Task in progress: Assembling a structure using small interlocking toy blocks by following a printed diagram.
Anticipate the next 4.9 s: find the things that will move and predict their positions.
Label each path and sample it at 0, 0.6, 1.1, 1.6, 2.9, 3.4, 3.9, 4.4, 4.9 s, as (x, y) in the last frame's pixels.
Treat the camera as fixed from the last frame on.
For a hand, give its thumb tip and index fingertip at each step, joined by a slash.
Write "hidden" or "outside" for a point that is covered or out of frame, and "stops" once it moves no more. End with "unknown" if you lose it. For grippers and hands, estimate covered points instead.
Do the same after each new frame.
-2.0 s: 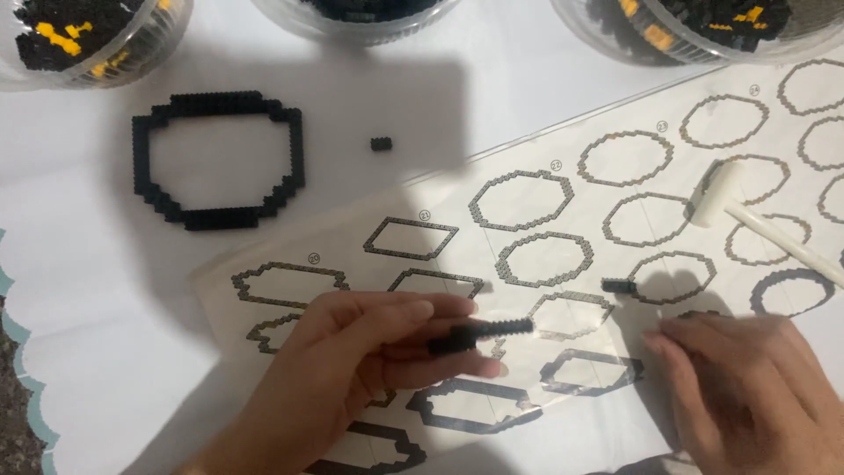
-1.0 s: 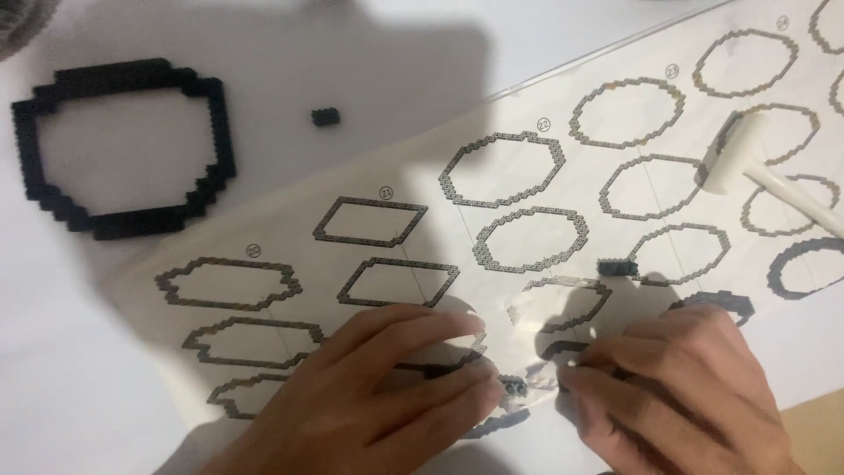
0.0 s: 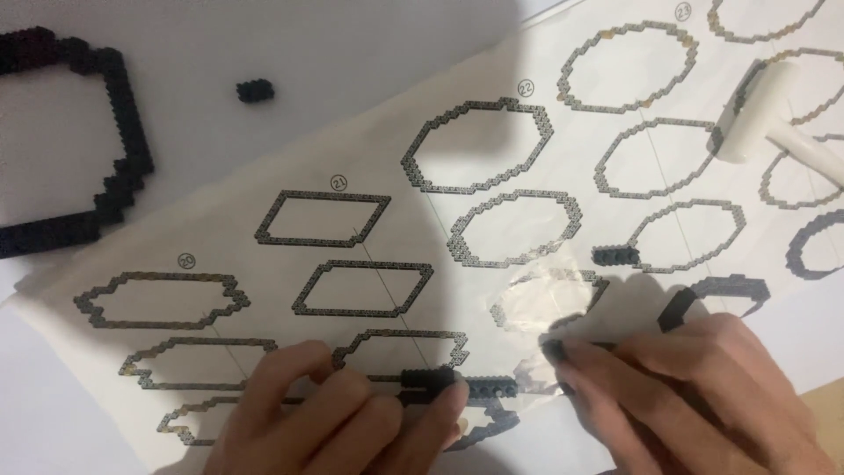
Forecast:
small black block: (554, 350) (558, 373) (567, 370) (543, 379) (516, 382) (519, 380) (517, 382) stops
left hand: (455, 414)/(451, 402) (453, 409)/(450, 409) (453, 414)/(444, 415) (460, 411)/(420, 433) (449, 409)/(435, 402) (451, 401)/(430, 410) (456, 401)/(423, 414) (454, 402)/(424, 413) (455, 396)/(412, 427)
right hand: (565, 363)/(573, 341) (567, 388)/(580, 374) (615, 407)/(596, 365) (539, 398)/(551, 362) (514, 400)/(521, 369) (514, 385)/(528, 363) (516, 378)/(541, 390) (503, 384)/(545, 406) (502, 389)/(526, 373)

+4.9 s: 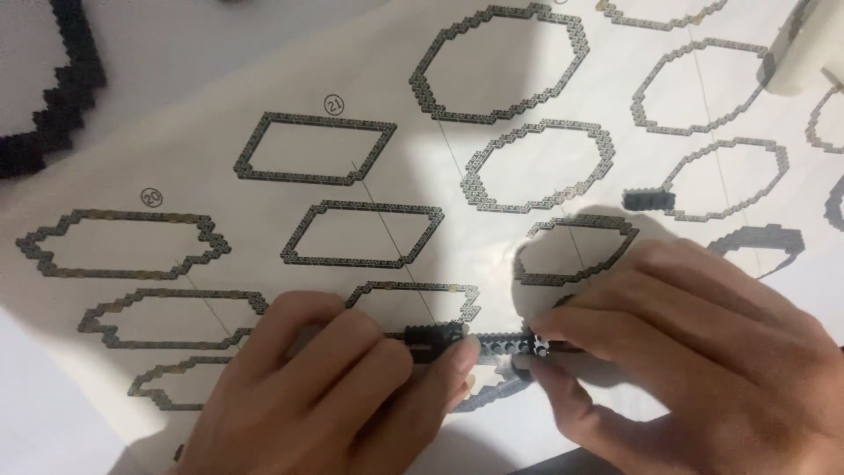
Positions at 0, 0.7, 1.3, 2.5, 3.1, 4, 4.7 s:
small black block: (535, 343) (538, 336) (534, 333) (546, 328) (542, 325) stops
oblong black studded brick: (649, 199) (649, 199) (649, 199) (597, 328) (562, 343) (558, 327) (555, 327)
left hand: (471, 353)/(423, 387) (466, 357)/(435, 375) (471, 361)/(443, 370) (477, 364)/(475, 356) (482, 360)/(468, 360) (474, 377)/(466, 357) (468, 355)/(473, 351)
right hand: (525, 344)/(553, 327) (543, 356)/(541, 359) (545, 380)/(535, 347) (592, 352)/(618, 306) (570, 349)/(584, 330) (567, 335)/(574, 312) (569, 333)/(574, 312)

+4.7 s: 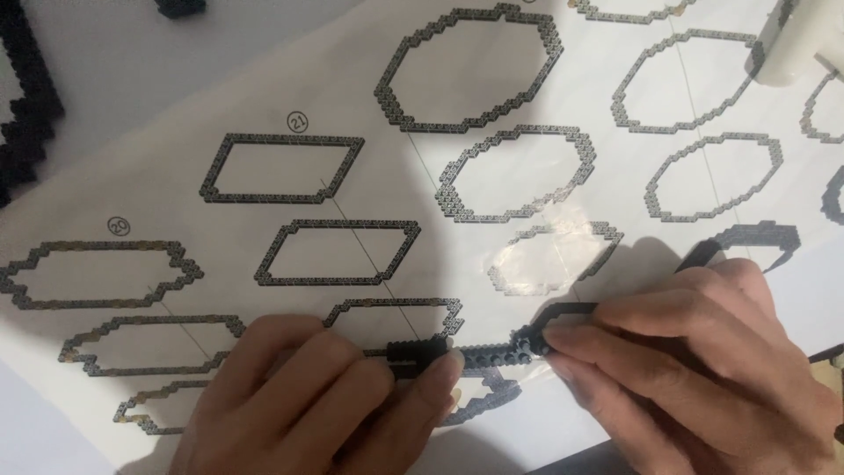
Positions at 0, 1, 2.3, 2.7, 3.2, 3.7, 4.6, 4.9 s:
long black block strip assembly: (462, 355) (465, 355) hidden (562, 462) outside outside outside outside
oblong black studded brick: (539, 342) (533, 341) (553, 367) (686, 418) hidden hidden (604, 460) (601, 418)
left hand: (448, 376)/(451, 374) (453, 375)/(448, 378) (555, 400)/(521, 397) outside/(546, 400) outside outside outside outside
right hand: (550, 351)/(555, 329) (551, 316)/(570, 341) (572, 397)/(584, 368) (655, 449)/(687, 408) outside outside outside/(622, 461) (615, 457)/(615, 412)

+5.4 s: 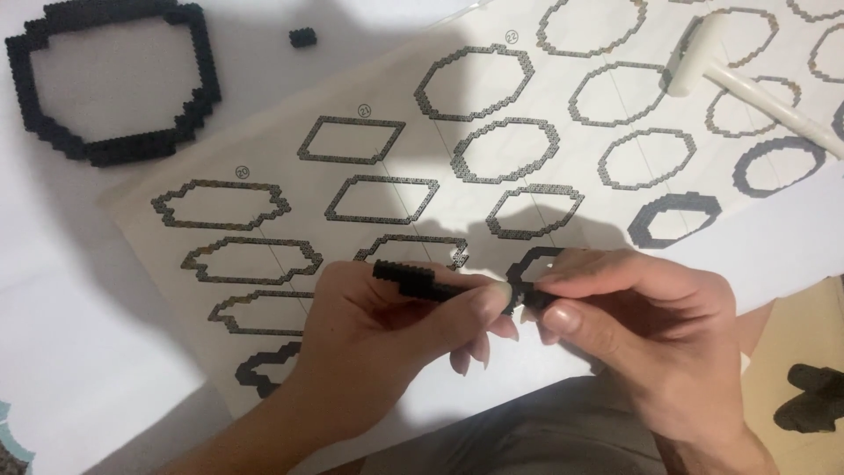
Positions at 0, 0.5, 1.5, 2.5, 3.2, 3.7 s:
long black block strip assembly: (438, 286) (437, 286) (441, 289) (446, 287) (543, 259) (541, 249)
oblong black studded brick: (538, 301) (536, 302) (529, 304) (519, 292) (611, 260) (602, 251)
left hand: (489, 300)/(505, 309) (490, 298)/(501, 318) (490, 301)/(504, 308) (486, 297)/(502, 297) (491, 279)/(477, 270) (518, 308)/(506, 197)
right hand: (553, 321)/(547, 294) (549, 321)/(551, 299) (545, 321)/(543, 299) (530, 316)/(536, 295) (607, 276)/(623, 253) (582, 271)/(595, 240)

